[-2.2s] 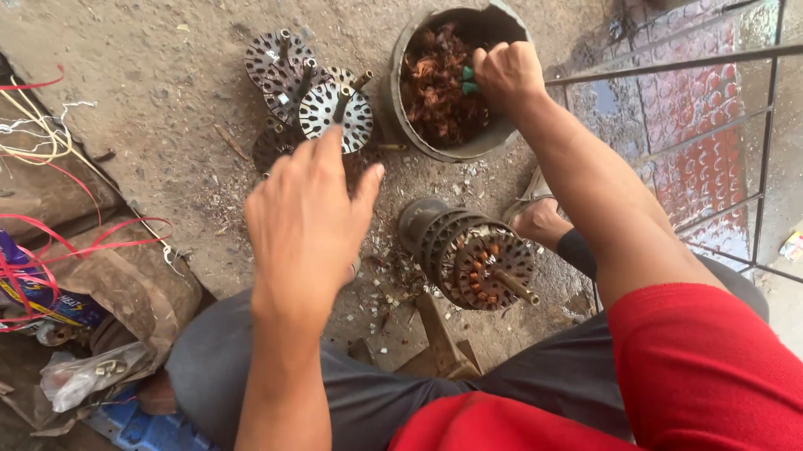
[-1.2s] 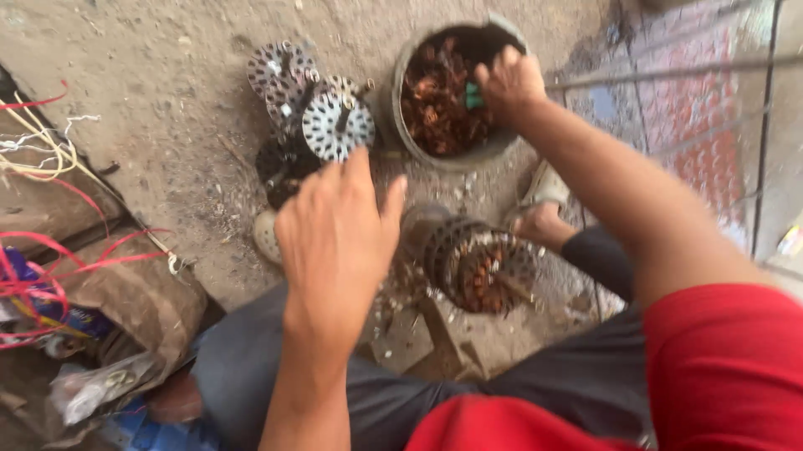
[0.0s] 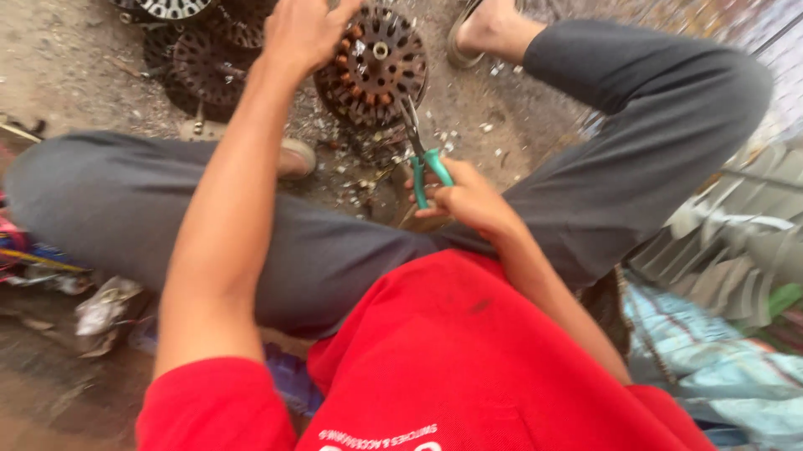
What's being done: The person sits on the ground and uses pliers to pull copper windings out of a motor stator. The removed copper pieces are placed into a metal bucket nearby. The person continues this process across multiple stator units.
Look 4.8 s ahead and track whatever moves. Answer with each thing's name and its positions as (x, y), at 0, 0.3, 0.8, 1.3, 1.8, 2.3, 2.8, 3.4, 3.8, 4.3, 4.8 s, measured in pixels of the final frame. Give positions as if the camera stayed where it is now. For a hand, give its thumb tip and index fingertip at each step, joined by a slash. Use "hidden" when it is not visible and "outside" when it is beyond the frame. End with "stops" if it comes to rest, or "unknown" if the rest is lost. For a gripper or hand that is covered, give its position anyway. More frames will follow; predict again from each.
green-handled pliers: (422, 155) (424, 152) (434, 133) (416, 135) (422, 110) (447, 90) (431, 108) (428, 110) (524, 76) (547, 104) (489, 100)
round stator with copper windings: (374, 60) (382, 63) (385, 62) (379, 45) (379, 45) (375, 38) (369, 41) (371, 44) stops
tuft of copper wire: hidden hidden hidden hidden hidden (401, 74) (401, 74) (416, 65) (575, 14) (605, 84) (489, 13)
left hand: outside (377, 13)/(355, 8) (367, 18)/(344, 16) (362, 11)/(340, 12) (362, 12)/(340, 11) (381, 16)/outside (380, 18)/outside (364, 7)/outside outside (307, 6)/(298, 21) (412, 53)/(417, 10)
right hand: (435, 197)/(413, 175) (440, 191)/(418, 175) (444, 151)/(440, 144) (425, 165)/(409, 154) (446, 140)/(408, 136) (460, 86)/(466, 82) (444, 133)/(440, 110) (413, 142)/(399, 127) (473, 88)/(485, 72) (473, 112)/(482, 90) (474, 142)/(456, 126)

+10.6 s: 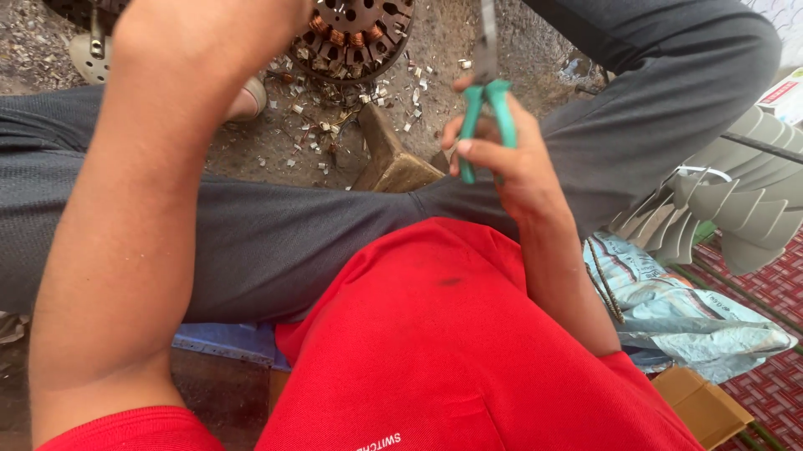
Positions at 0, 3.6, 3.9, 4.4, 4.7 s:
green-handled pliers: (486, 85) (419, 94) (416, 110) (495, 129) (516, 126)
round stator with copper windings: (351, 18) (356, 13) (352, 10) outside outside
tuft of copper wire: hidden (374, 45) (391, 45) (502, 44) (533, 37)
right hand: (461, 144)/(456, 82) (437, 180)/(407, 133) (416, 175)/(385, 136) (483, 201)/(453, 157) (495, 192)/(464, 140)

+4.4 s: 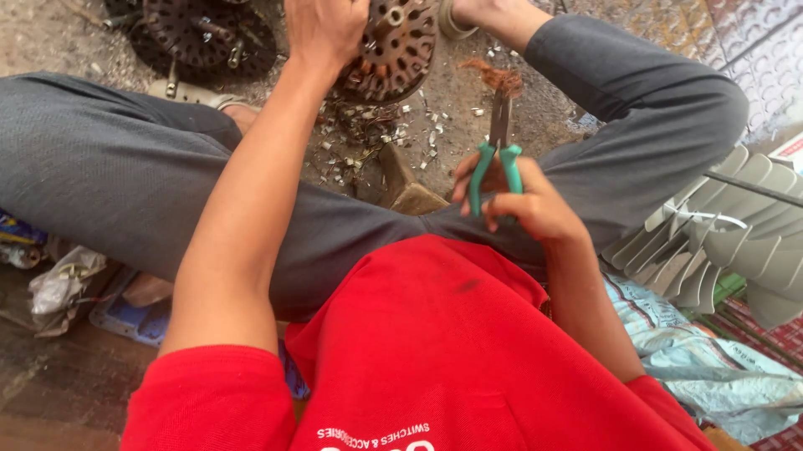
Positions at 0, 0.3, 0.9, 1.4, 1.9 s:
green-handled pliers: (498, 148) (516, 145) (454, 183) (466, 198) (590, 117)
tuft of copper wire: (499, 79) (524, 73) (423, 114) hidden hidden
right hand: (491, 210)/(462, 173) (501, 203)/(472, 159) (473, 229)/(433, 178) (472, 249)/(448, 195) (553, 139)/(579, 103)

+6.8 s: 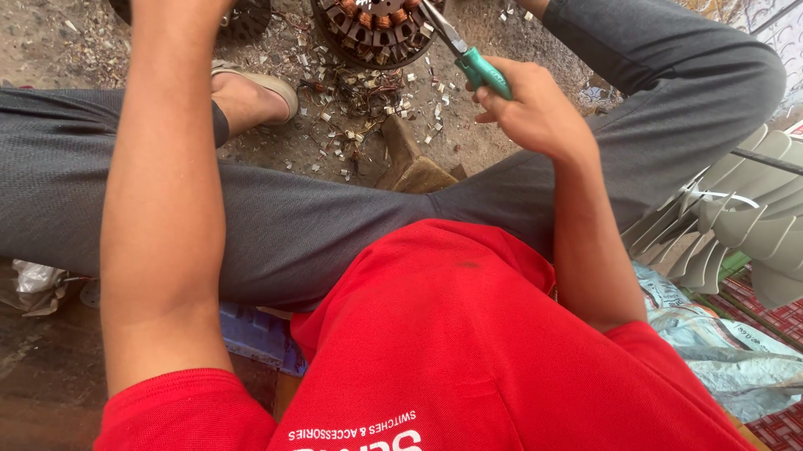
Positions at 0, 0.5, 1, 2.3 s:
green-handled pliers: (465, 55) (460, 45) (447, 67) (449, 89)
round stator with copper windings: (376, 10) hidden hidden outside
tuft of copper wire: hidden hidden (404, 19) (440, 9)
right hand: (481, 89)/(472, 80) (469, 79)/(467, 66) (440, 84)/(433, 97) (466, 99)/(429, 109)

